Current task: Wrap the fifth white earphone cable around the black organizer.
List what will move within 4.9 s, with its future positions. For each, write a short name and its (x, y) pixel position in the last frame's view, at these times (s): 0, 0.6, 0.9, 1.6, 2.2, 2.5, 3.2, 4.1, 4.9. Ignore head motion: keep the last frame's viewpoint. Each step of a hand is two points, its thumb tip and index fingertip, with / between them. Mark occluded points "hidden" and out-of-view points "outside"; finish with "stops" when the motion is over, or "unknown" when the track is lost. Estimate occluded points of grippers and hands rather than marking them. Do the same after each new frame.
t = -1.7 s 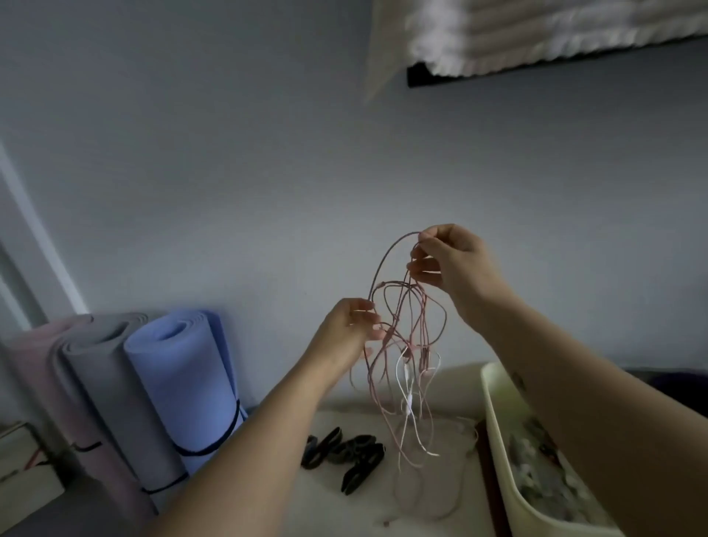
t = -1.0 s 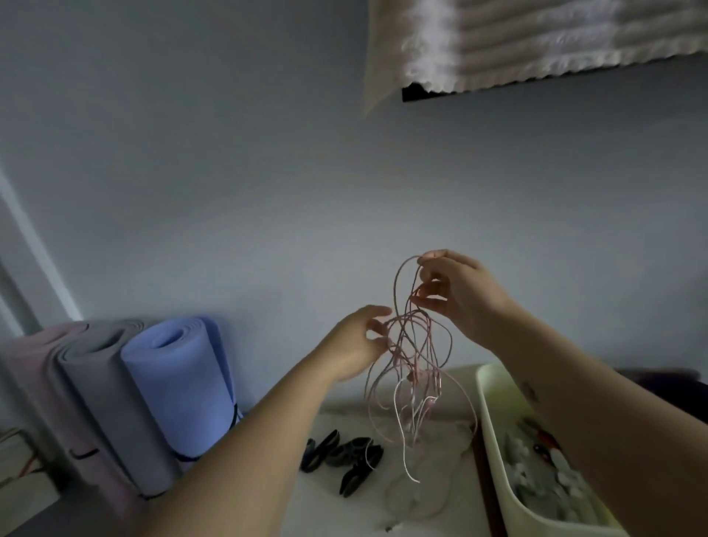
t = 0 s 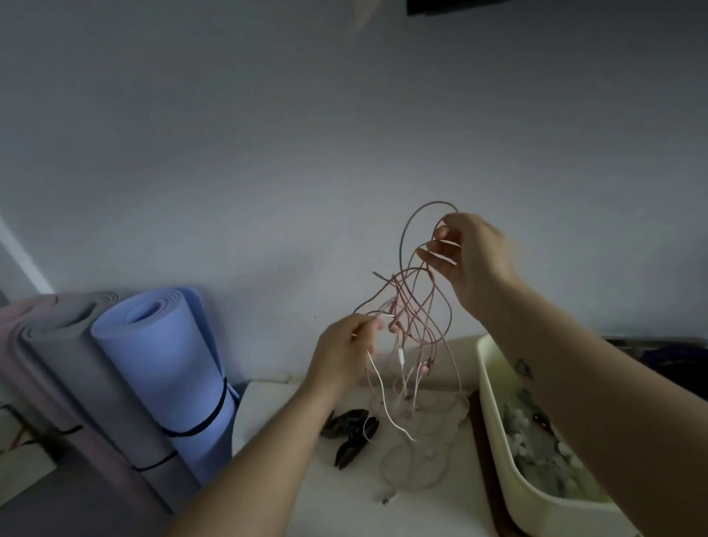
white earphones: (403, 371) (399, 381) (396, 380) (388, 394) (352, 341) (338, 326) (350, 287) (373, 288) (394, 244)
tangled pink earphone cables: (415, 304) (394, 303) (384, 307) (409, 298) (418, 364) (425, 365) (424, 390) (436, 414) (441, 425)
left hand: (373, 317)/(386, 328) (336, 341)/(356, 347) (378, 398)/(389, 389) (386, 345)/(404, 380) (357, 250)/(371, 277) (326, 235)/(342, 254) (353, 183)/(371, 203) (365, 189)/(384, 204) (383, 255)/(385, 265)
right hand: (442, 225)/(438, 221) (418, 202)/(407, 207) (405, 195)/(395, 204) (450, 214)/(440, 216) (412, 344)/(404, 328) (438, 330)/(438, 343) (442, 363)/(457, 358) (435, 277)/(431, 290) (458, 178)/(422, 218)

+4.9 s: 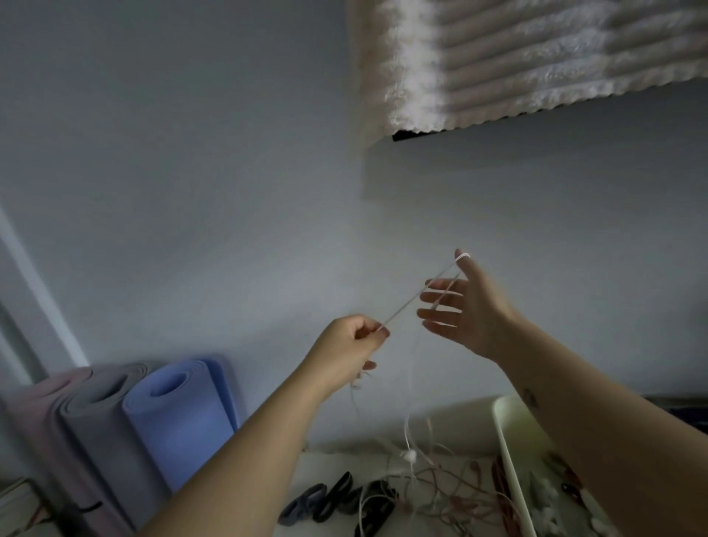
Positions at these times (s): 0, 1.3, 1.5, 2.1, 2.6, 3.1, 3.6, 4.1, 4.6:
white earphones: (398, 316) (383, 332) (355, 345) (349, 339) (339, 349) (356, 353) (361, 348) (311, 304) (334, 352)
left hand: (389, 327)/(391, 336) (380, 270)/(400, 289) (351, 270)/(371, 282) (346, 280)/(366, 291) (329, 300)/(346, 315) (337, 282)/(356, 305) (348, 257)/(366, 273) (265, 202)/(288, 205) (323, 326)/(337, 324)
right hand: (450, 255)/(422, 290) (398, 366)/(383, 346) (399, 347)/(394, 353) (448, 285)/(443, 290) (480, 310)/(469, 300) (427, 371)/(424, 377) (431, 398)/(425, 394) (411, 423)/(420, 448) (377, 269)/(368, 304)

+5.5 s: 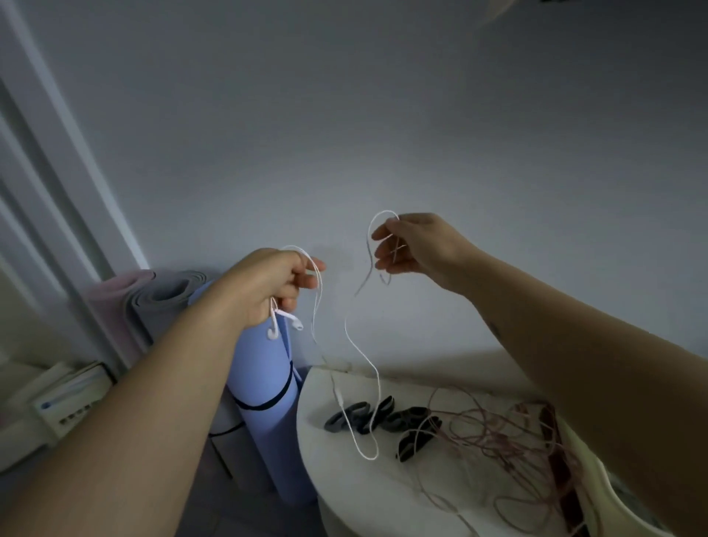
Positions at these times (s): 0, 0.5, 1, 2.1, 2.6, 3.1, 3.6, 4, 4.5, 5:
white earphones: (316, 316) (323, 372) (316, 387) (328, 376) (347, 367) (349, 408) (376, 431) (368, 418) (385, 420) (429, 437)
black cable organizer: (376, 414) (376, 414) (370, 420) (391, 307) (361, 300) (335, 328) (363, 383) (373, 388) (386, 399) (425, 435)
left hand: (298, 270)/(320, 271) (313, 330)/(325, 312) (323, 338)/(324, 325) (335, 318)/(351, 309) (351, 287)/(361, 295) (320, 312)/(334, 323) (355, 368)/(359, 378) (359, 364)/(370, 385) (386, 388)/(396, 392) (432, 435)/(431, 431)
right hand: (390, 222)/(376, 240) (370, 345)/(365, 339) (375, 409)/(365, 401) (386, 314)/(380, 298) (366, 264)/(363, 268) (373, 320)/(365, 334) (362, 364)/(369, 372) (363, 364)/(369, 369) (379, 343)/(387, 350) (399, 344)/(407, 354)

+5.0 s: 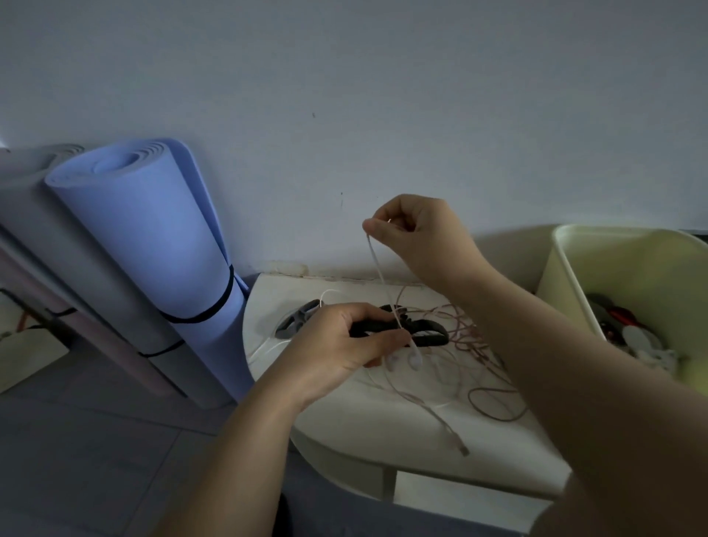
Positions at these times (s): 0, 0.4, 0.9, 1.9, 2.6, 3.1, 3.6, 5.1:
white earphones: (403, 332) (329, 284) (328, 282) (328, 280) (322, 274) (327, 267) (330, 270) (366, 327)
black cable organizer: (398, 330) (329, 275) (327, 271) (326, 266) (316, 258) (318, 256) (323, 258) (360, 318)
left hand: (407, 330)/(406, 325) (326, 262)/(337, 277) (319, 258)/(330, 266) (331, 266)/(337, 265) (313, 255)/(320, 243) (316, 256)/(329, 246) (321, 262)/(330, 249) (369, 324)/(366, 294)
right hand: (363, 220)/(374, 231) (372, 227)/(371, 235) (330, 275)/(326, 279) (331, 280)/(329, 279) (322, 275)/(327, 264) (322, 279)/(325, 264) (328, 277)/(331, 266) (365, 306)/(363, 329)

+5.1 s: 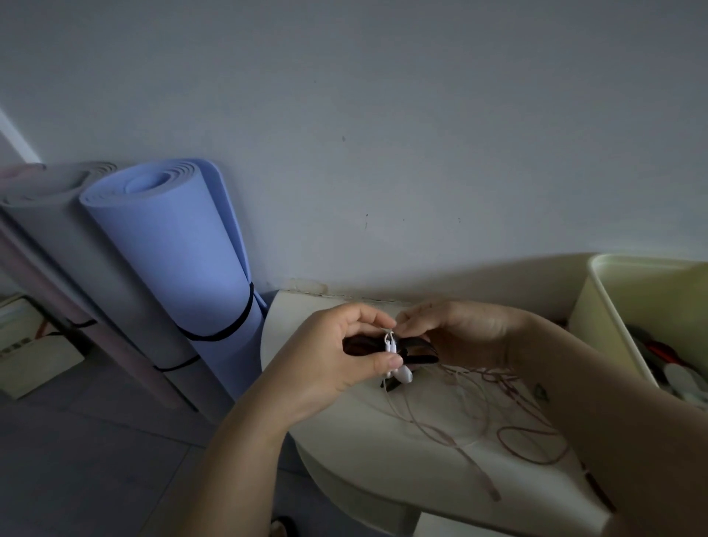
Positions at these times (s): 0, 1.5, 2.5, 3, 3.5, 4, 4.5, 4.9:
white earphones: (396, 360) (359, 293) (366, 299) (365, 293) (366, 288) (373, 299) (363, 289) (344, 288)
black cable organizer: (391, 351) (349, 281) (353, 298) (351, 295) (353, 290) (362, 304) (348, 292) (333, 295)
left hand: (400, 357)/(397, 325) (346, 286)/(350, 287) (356, 292)/(370, 291) (350, 290)/(355, 284) (351, 285)/(356, 282) (362, 301)/(360, 291) (349, 293)/(354, 281) (336, 289)/(341, 282)
right hand: (395, 337)/(393, 362) (349, 295)/(352, 294) (365, 295)/(373, 321) (358, 292)/(365, 273) (360, 290)/(364, 278) (369, 298)/(370, 293) (383, 298)/(378, 302) (355, 333)/(362, 345)

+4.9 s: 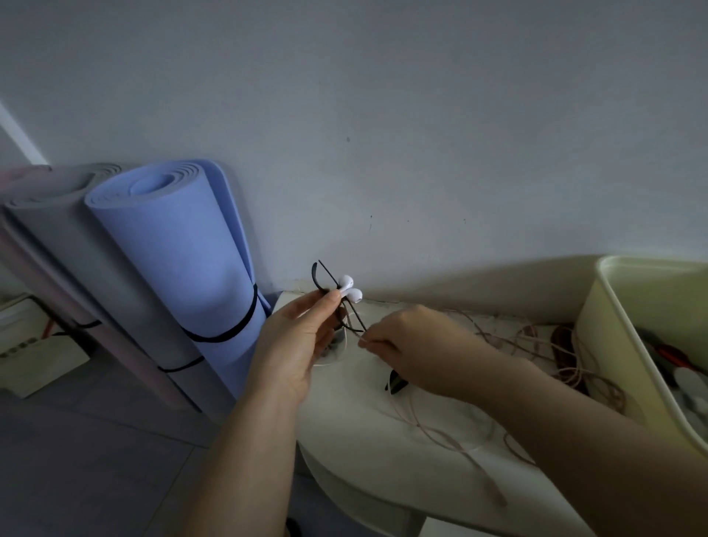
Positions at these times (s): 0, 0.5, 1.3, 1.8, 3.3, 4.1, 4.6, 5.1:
white earphones: (348, 290) (386, 320) (412, 340) (420, 319) (415, 302) (363, 292) (425, 333) (377, 279)
black cable organizer: (337, 297) (370, 312) (394, 331) (402, 312) (403, 297) (351, 296) (411, 325) (366, 283)
left hand: (340, 291)/(345, 283) (380, 310)/(369, 300) (403, 341)/(397, 322) (396, 325)/(409, 301) (406, 306)/(407, 283) (361, 293)/(367, 286) (411, 328)/(411, 312) (364, 293)/(378, 272)
right hand: (359, 335)/(366, 347) (397, 285)/(395, 302) (403, 270)/(410, 287) (406, 283)/(407, 305) (403, 293)/(408, 314) (385, 314)/(384, 329) (416, 268)/(428, 278) (379, 293)/(384, 326)

